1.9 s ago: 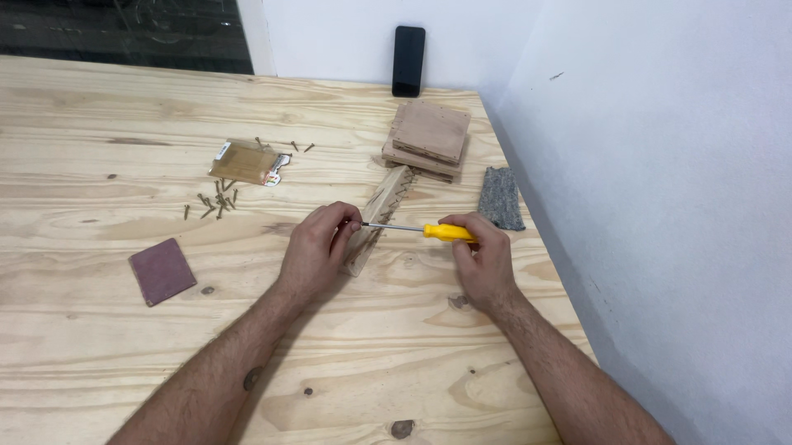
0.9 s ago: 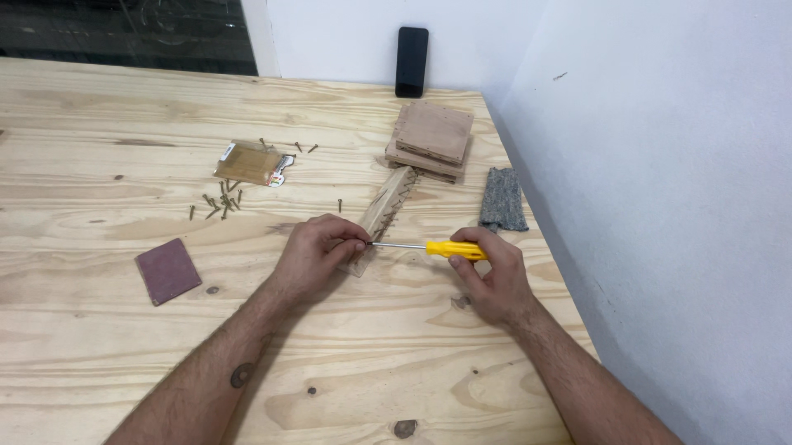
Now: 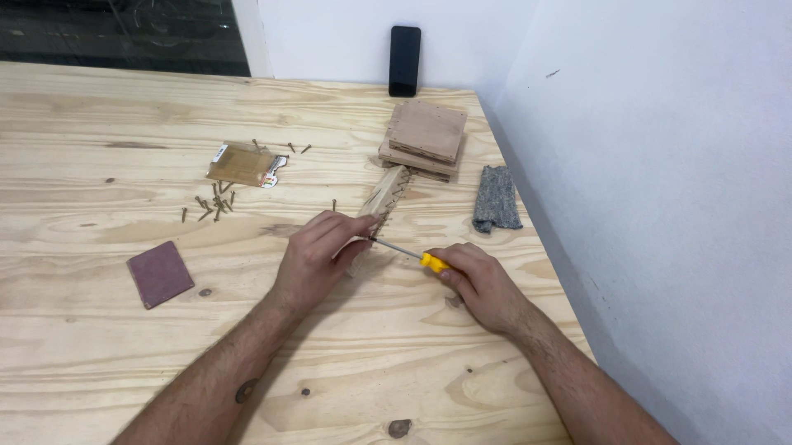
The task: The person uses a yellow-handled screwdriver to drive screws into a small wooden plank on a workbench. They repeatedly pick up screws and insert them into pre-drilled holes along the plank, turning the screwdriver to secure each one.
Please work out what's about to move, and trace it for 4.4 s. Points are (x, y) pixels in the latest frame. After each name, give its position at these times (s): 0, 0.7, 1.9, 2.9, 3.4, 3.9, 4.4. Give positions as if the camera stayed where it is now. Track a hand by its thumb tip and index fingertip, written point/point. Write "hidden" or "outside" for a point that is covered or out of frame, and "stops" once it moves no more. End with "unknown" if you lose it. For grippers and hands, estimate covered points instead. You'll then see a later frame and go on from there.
yellow-handled screwdriver: (424, 260) (443, 259) (434, 261) (432, 260) (432, 260) (429, 252) (427, 254)
brass screw: (365, 236) (376, 250) (366, 255) stops
left hand: (370, 240)/(381, 219) (346, 279)/(344, 238) stops
right hand: (441, 270)/(428, 252) (459, 264)/(447, 251) (448, 266)/(437, 254) (449, 265)/(433, 250) (448, 272)/(434, 244) (445, 258)/(439, 243) (441, 260)/(441, 246)

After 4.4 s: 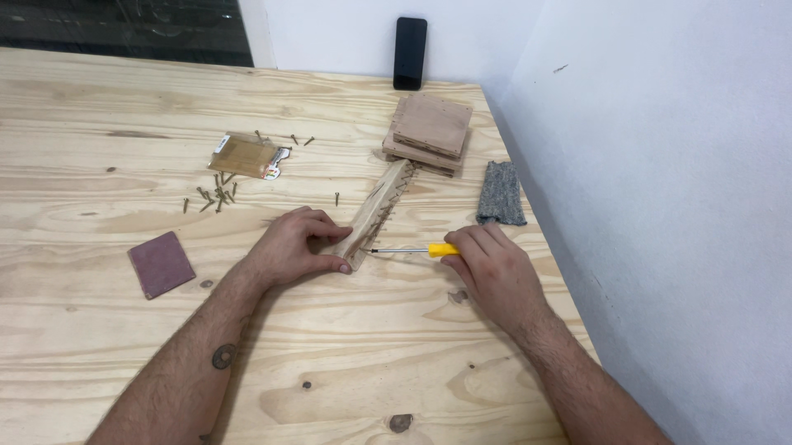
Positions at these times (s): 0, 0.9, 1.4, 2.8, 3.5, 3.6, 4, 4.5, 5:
yellow-handled screwdriver: (431, 250) (428, 255) (427, 253) (415, 257) (419, 251) (421, 255) (454, 235) (452, 223) (436, 240)
brass screw: (337, 199) (337, 199) (337, 199) (337, 199) (337, 199) (337, 199) (343, 205) (351, 212) (359, 220)
left hand: (349, 271)/(346, 233) (350, 271)/(348, 233) (349, 271)/(348, 233) (348, 272)/(349, 235) (347, 273)/(347, 235) (347, 272)/(348, 235) (343, 229)/(342, 197) (338, 227)/(342, 222) (352, 219)/(355, 217)
right hand: (444, 256)/(445, 242) (449, 266)/(442, 249) (446, 266)/(442, 237) (430, 251)/(461, 267) (436, 254)/(458, 254) (437, 261)/(458, 258) (486, 229)/(476, 229) (469, 243)/(461, 227) (443, 261)/(442, 242)

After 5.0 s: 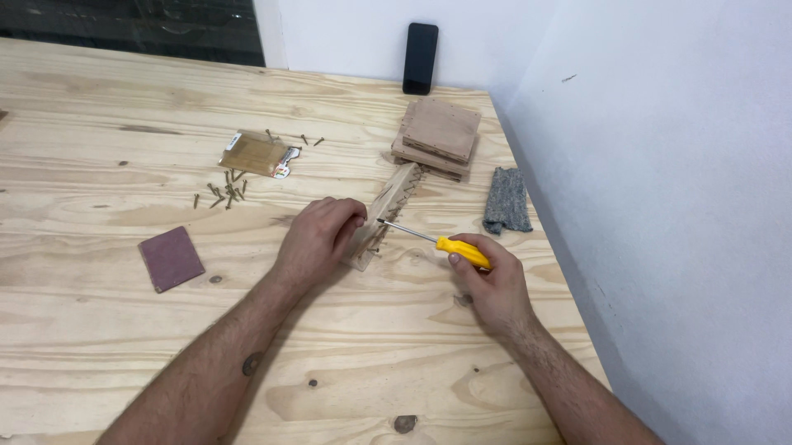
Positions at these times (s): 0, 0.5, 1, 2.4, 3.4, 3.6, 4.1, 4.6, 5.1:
yellow-handled screwdriver: (442, 244) (440, 246) (435, 249) (444, 254) (438, 254) (436, 256) (434, 256) (429, 257) (427, 261)
brass screw: (366, 221) (370, 224) (372, 229) (374, 253) (368, 255) stops
left hand: (359, 220)/(363, 219) (368, 224)/(372, 223) (367, 226)/(372, 225) (364, 276)/(365, 221) stops
right hand: (449, 264)/(447, 246) (448, 265)/(446, 245) (452, 263)/(444, 244) (462, 262)/(449, 248) (455, 257)/(443, 240) (463, 266)/(457, 248) (459, 250)/(453, 243) (456, 255)/(453, 241) (454, 264)/(468, 256)

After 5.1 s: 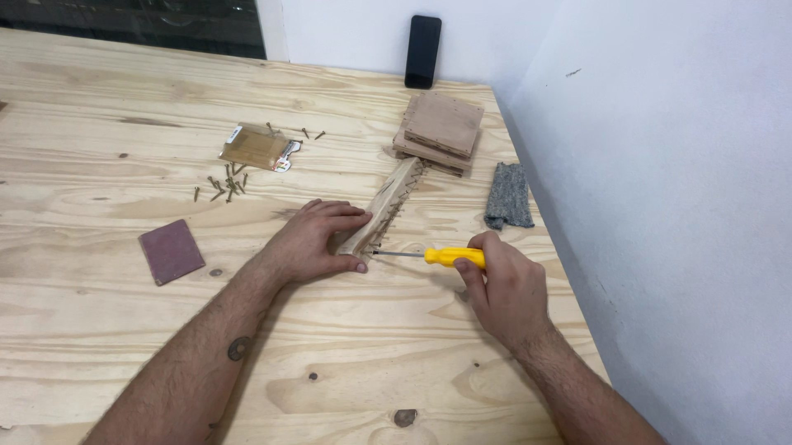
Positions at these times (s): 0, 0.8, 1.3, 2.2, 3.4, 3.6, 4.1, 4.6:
yellow-handled screwdriver: (431, 256) (427, 255) (425, 254) (428, 252) (429, 250) (433, 252) (500, 208) (466, 224)
narrow wooden plank studded with screws: (384, 209) (383, 209) (383, 209) (382, 208) (382, 208) (384, 208) (407, 252) (398, 233)
left hand: (367, 271)/(370, 220) (367, 270)/(370, 219) (368, 271)/(370, 220) (369, 271)/(367, 220) (368, 272)/(368, 221) (369, 272)/(370, 217) (339, 258)/(363, 236) (330, 221)/(346, 209)
right hand: (458, 260)/(472, 252) (473, 258)/(467, 239) (468, 259)/(451, 239) (467, 249)/(470, 247) (461, 248)/(474, 256) (468, 248)/(468, 255) (499, 244)/(476, 222) (464, 247)/(456, 236)

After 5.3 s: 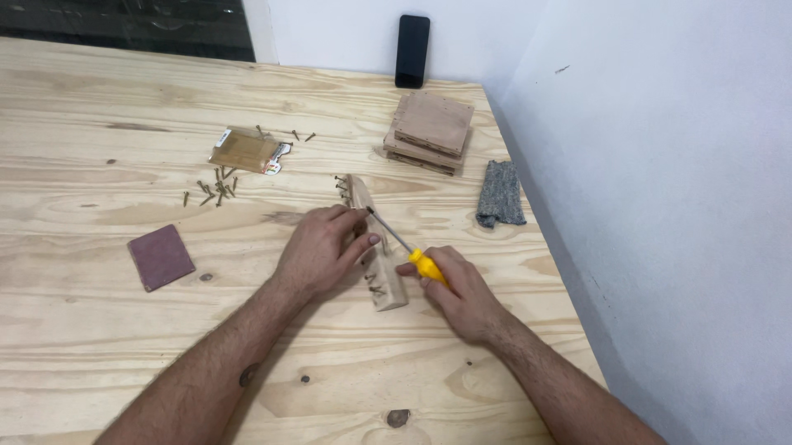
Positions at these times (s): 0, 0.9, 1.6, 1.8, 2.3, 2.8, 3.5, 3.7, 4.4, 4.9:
yellow-handled screwdriver: (415, 255) (444, 229) (441, 230) (442, 230) (431, 242) (429, 247) (429, 244) (445, 235) (457, 234) (456, 234)
narrow wooden plank studded with screws: (375, 241) (384, 226) stops
brass screw: hidden hidden hidden hidden hidden (361, 221) (373, 223) (385, 213) (392, 229) (390, 232)
left hand: (376, 236)/(369, 215) (356, 233)/(357, 205) (253, 198)/(264, 189) (239, 204)/(241, 198) (336, 204)/(339, 204) (361, 220)/(364, 218) (381, 240)/(376, 216) (375, 276)/(373, 222) (364, 293)/(364, 231) (366, 291)/(365, 232)
right hand: (421, 277)/(415, 270) (449, 259)/(437, 253) (446, 256)/(437, 248) (445, 254)/(441, 247) (443, 259)/(438, 250) (444, 258)/(438, 248) (445, 250)/(432, 235) (461, 242)/(448, 228) (472, 241)/(460, 229) (471, 242)/(458, 230)

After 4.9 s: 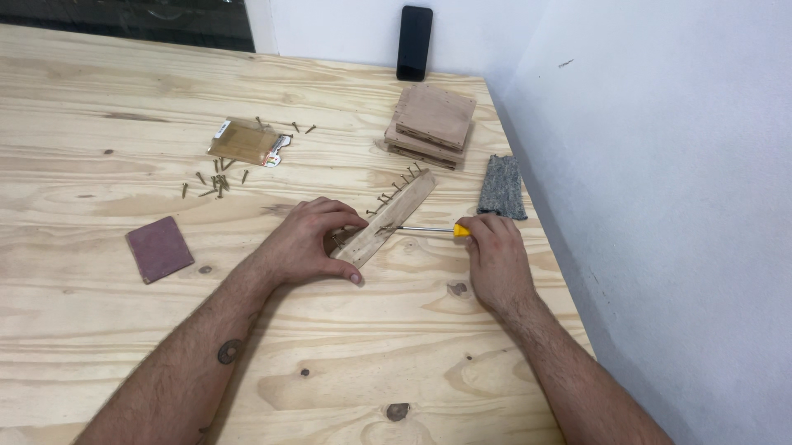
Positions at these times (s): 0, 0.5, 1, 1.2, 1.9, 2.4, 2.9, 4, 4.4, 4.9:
yellow-handled screwdriver: (457, 230) (457, 230) (457, 226) (455, 225) (449, 227) (441, 228) (427, 224) stops
left hand: (366, 287)/(365, 227) (366, 287)/(364, 227) (367, 286)/(365, 227) (368, 279)/(365, 227) (381, 231)/(386, 227) (380, 225)/(385, 224) (381, 227)/(386, 225) (385, 230)/(387, 226) (384, 236)/(387, 220) (384, 228)/(388, 223)
right hand: (472, 238)/(458, 226) (473, 237)/(460, 225) (473, 232)/(460, 220) (470, 232)/(458, 218) (466, 241)/(450, 218) (465, 232)/(474, 218) (456, 230)/(447, 217) (463, 227)/(473, 211) (442, 231)/(465, 223) (465, 232)/(464, 210)

